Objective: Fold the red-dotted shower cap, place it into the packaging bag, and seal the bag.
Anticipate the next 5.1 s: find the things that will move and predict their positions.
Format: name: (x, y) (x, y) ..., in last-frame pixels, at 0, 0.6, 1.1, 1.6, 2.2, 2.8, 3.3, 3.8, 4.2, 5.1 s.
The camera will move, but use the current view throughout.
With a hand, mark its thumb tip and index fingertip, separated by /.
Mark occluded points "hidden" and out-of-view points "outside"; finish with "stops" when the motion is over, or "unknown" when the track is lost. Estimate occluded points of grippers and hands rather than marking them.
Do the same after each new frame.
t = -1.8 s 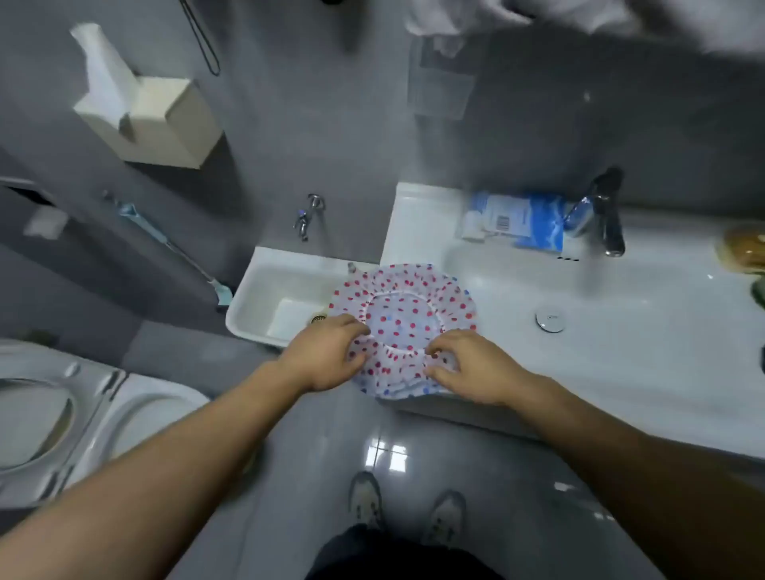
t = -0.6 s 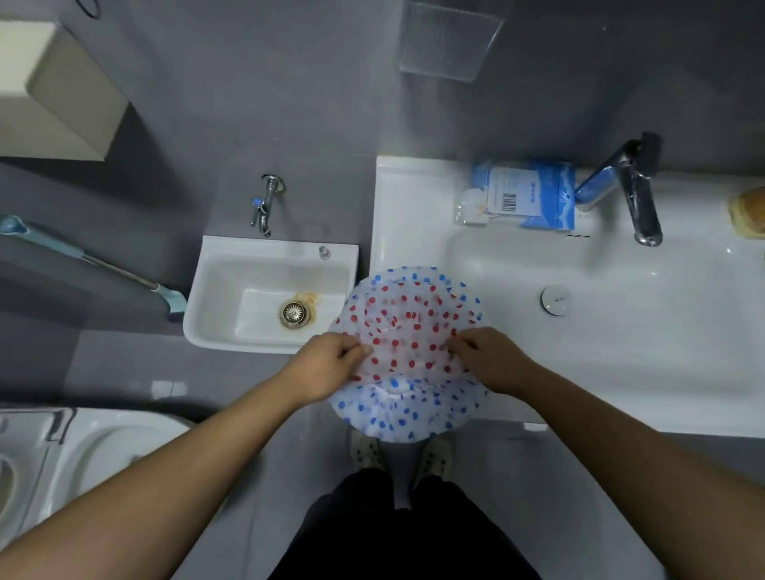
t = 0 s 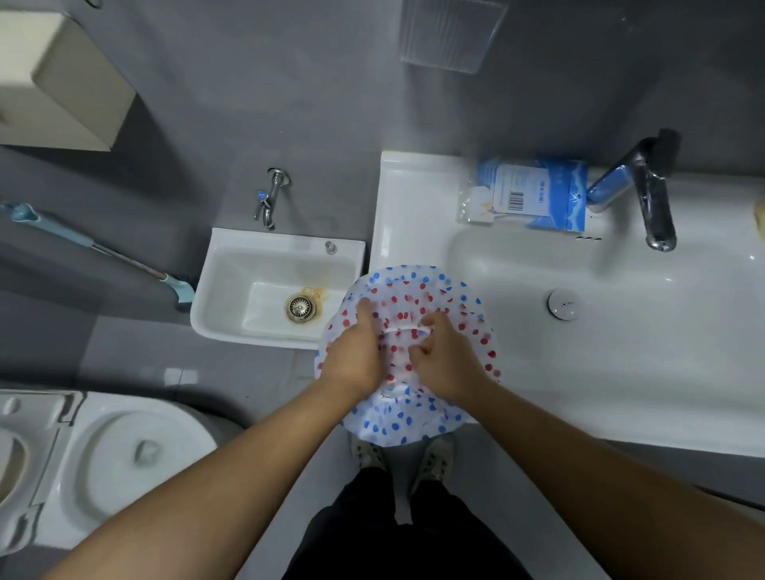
red-dotted shower cap: (404, 337) (400, 359) (399, 360) (383, 366) (416, 363) (442, 366) (407, 375) (405, 366) (404, 359) (414, 366)
left hand: (379, 349)/(369, 300) (381, 320)/(359, 331) (376, 364)/(372, 335) (360, 356)/(338, 352) (398, 345)/(415, 357) (392, 341)/(411, 353) (373, 326)/(409, 365) (379, 340)/(400, 357) (383, 340)/(405, 362) (392, 294)/(394, 310)
right hand: (414, 347)/(419, 319) (427, 338)/(448, 363) (430, 359)/(443, 375) (407, 323)/(391, 356) (423, 322)/(391, 358) (458, 340)/(481, 347) (427, 316)/(402, 349) (429, 340)/(423, 343) (400, 381)/(393, 380) (431, 382)/(413, 375)

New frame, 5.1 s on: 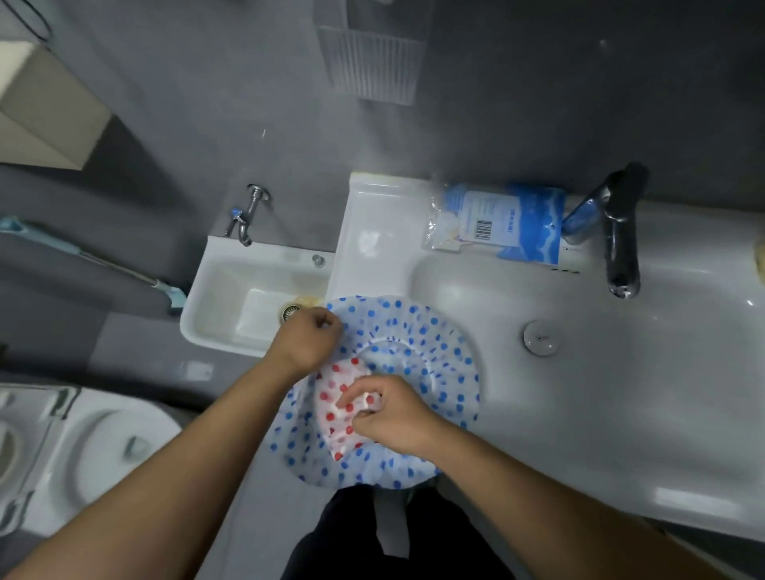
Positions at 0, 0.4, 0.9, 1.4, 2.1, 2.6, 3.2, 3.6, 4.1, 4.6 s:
red-dotted shower cap: (343, 404) (341, 363) (518, 248) (508, 166) (407, 156) (421, 128) (400, 153) (397, 142) (408, 111) (410, 113)
clear and blue packaging bag: (495, 221) (495, 221) (495, 221) (468, 261) (437, 361) (475, 253) (465, 274) (455, 274) (403, 295) (407, 348)
left hand: (335, 324)/(334, 342) (298, 312)/(289, 326) (441, 265)/(440, 224) (424, 190)/(437, 185) (397, 274)/(400, 250) (436, 200)/(438, 172) (414, 210)/(379, 201) (414, 208)/(420, 197) (389, 176)/(400, 175) (370, 183)/(390, 203)
right hand: (359, 422)/(340, 414) (354, 380)/(336, 364) (519, 270)/(511, 250) (509, 205)/(493, 178) (433, 208)/(401, 180) (445, 176)/(426, 143) (438, 179)/(404, 155) (419, 166)/(399, 151) (440, 167)/(401, 143) (437, 155)/(403, 125)

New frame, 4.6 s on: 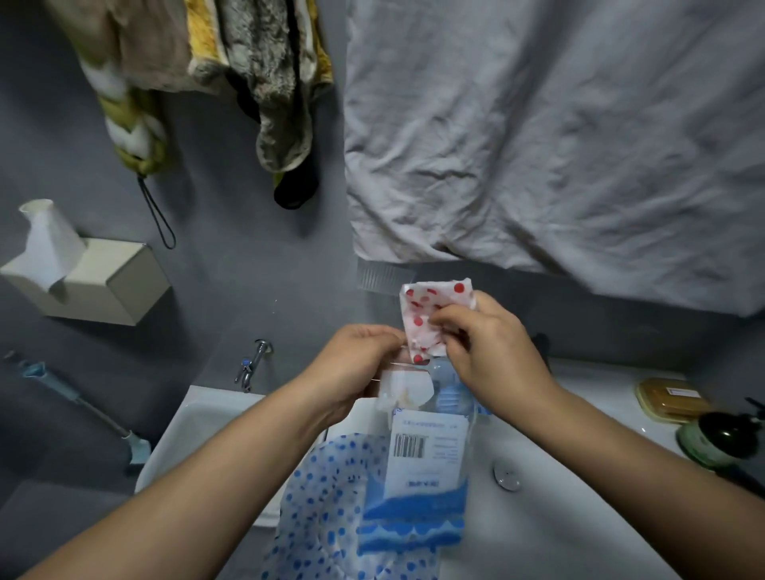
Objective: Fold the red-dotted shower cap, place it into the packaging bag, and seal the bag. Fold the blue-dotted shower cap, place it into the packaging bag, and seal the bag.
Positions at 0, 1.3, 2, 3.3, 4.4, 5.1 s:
red-dotted shower cap: (430, 315) (400, 380) (408, 413) (373, 366) (362, 361) (363, 362)
clear and blue packaging bag: (422, 454) (415, 435) (407, 428) (385, 371) (372, 364) (371, 365)
left hand: (407, 344)/(420, 354) (381, 316)/(403, 330) (366, 305)/(390, 313) (347, 366)/(342, 369) (350, 364)/(330, 365) (352, 379)/(321, 358)
right hand: (444, 333)/(427, 319) (405, 363)/(394, 340) (442, 362)/(454, 326) (392, 363)/(388, 353) (438, 382)/(438, 371) (389, 382)/(393, 363)

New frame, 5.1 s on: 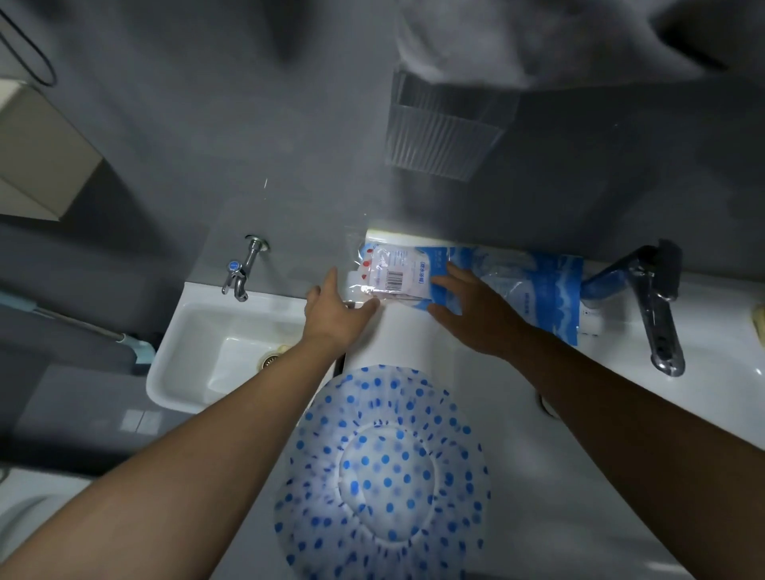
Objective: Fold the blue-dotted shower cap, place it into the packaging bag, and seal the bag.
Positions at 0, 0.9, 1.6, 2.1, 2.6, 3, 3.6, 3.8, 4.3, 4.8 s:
blue-dotted shower cap: (385, 476) (382, 503) (375, 503) (376, 533) (358, 527) (350, 520) (404, 541) (415, 549) (358, 543) (348, 532)
left hand: (376, 298)/(332, 267) (348, 524)/(340, 550) (343, 494)/(335, 414) (342, 478)/(356, 466) (347, 512)/(311, 465) (333, 492)/(316, 496) (359, 518)/(380, 510) (359, 511)/(387, 505) (348, 511)/(365, 530) (354, 505)/(363, 506)
right hand: (429, 305)/(433, 277) outside/(396, 532) (395, 493)/(399, 432) (411, 465)/(408, 513) (374, 511)/(379, 521) (378, 482)/(365, 512) (423, 485)/(425, 496) (422, 504)/(455, 524) (412, 476)/(378, 516) (392, 502)/(369, 494)

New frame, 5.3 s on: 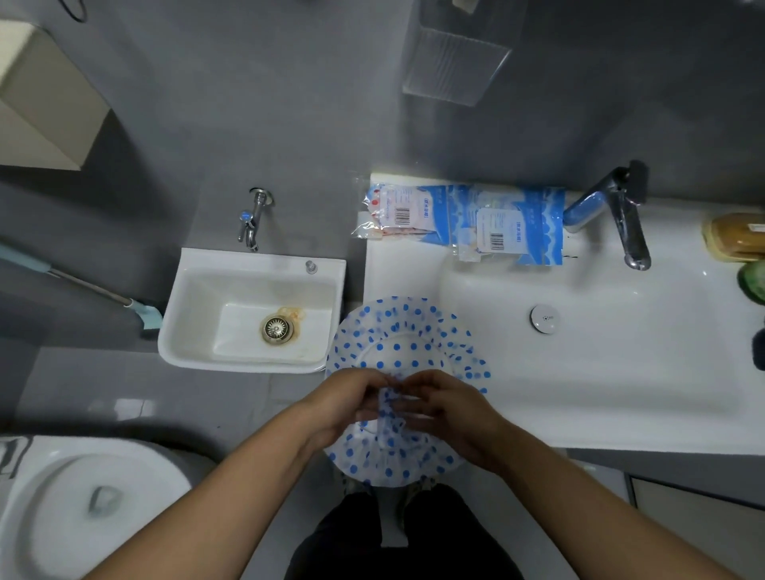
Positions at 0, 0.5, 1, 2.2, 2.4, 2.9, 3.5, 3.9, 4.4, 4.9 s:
blue-dotted shower cap: (388, 409) (498, 314) (579, 293) (687, 99) (649, 84) (576, 150) (563, 159) (553, 182) (548, 223) (494, 329)
clear and blue packaging bag: (508, 231) (508, 231) (508, 231) (570, 316) (595, 313) (511, 308) (459, 325) (465, 318) (495, 312) (472, 340)
left hand: (387, 381)/(407, 386) (460, 296)/(483, 292) (484, 260)/(464, 239) (564, 196)/(568, 191) (556, 190)/(554, 193) (550, 183)/(566, 188) (532, 180)/(536, 163) (533, 199)/(545, 163) (527, 194)/(529, 140) (498, 254)/(484, 221)
right hand: (417, 407)/(401, 387) (502, 328)/(489, 311) (576, 297)/(574, 281) (691, 137)/(685, 55) (654, 130)/(643, 41) (606, 173)/(562, 127) (591, 179)/(634, 22) (566, 197)/(583, 65) (579, 157)/(574, 126) (484, 316)/(473, 310)

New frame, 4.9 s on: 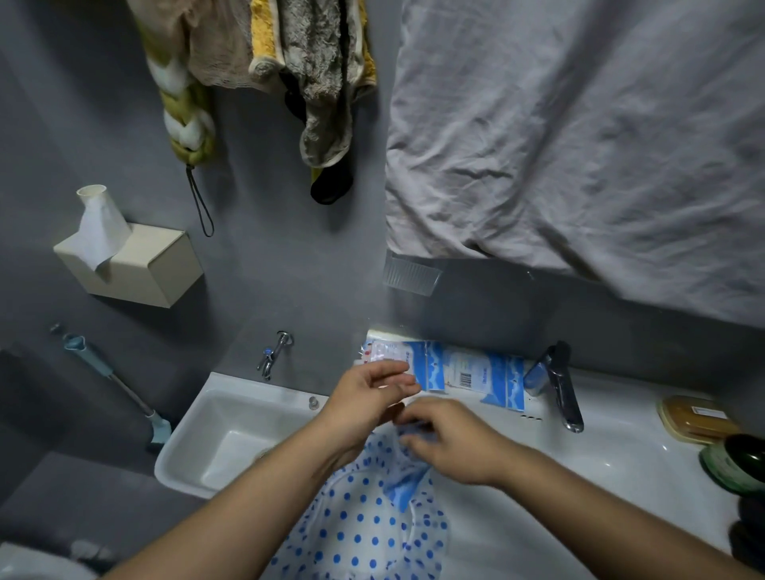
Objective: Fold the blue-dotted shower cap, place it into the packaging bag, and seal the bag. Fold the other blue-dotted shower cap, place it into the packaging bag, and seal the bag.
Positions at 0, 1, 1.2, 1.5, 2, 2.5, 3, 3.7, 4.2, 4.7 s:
blue-dotted shower cap: (410, 448) (431, 362) (440, 380) (444, 391) (431, 406) (441, 381) (425, 434) (395, 383) (384, 341) (386, 343)
clear and blue packaging bag: (408, 466) (414, 393) (427, 405) (443, 418) (434, 432) (455, 418) (426, 452) (401, 402) (394, 345) (397, 346)
left hand: (414, 391)/(411, 369) (428, 365)/(432, 346) (428, 371)/(441, 349) (426, 381)/(444, 373) (401, 332)/(404, 336) (377, 348)/(390, 345) (403, 385)/(407, 376) (364, 364)/(366, 360) (358, 352)/(354, 353) (330, 377)/(330, 387)
right hand: (403, 436)/(398, 432) (426, 344)/(436, 315) (449, 327)/(449, 308) (465, 337)/(464, 339) (469, 341)/(471, 348) (481, 354)/(470, 348) (438, 383)/(448, 353) (400, 354)/(409, 335) (380, 369)/(385, 350) (392, 385)/(395, 374)

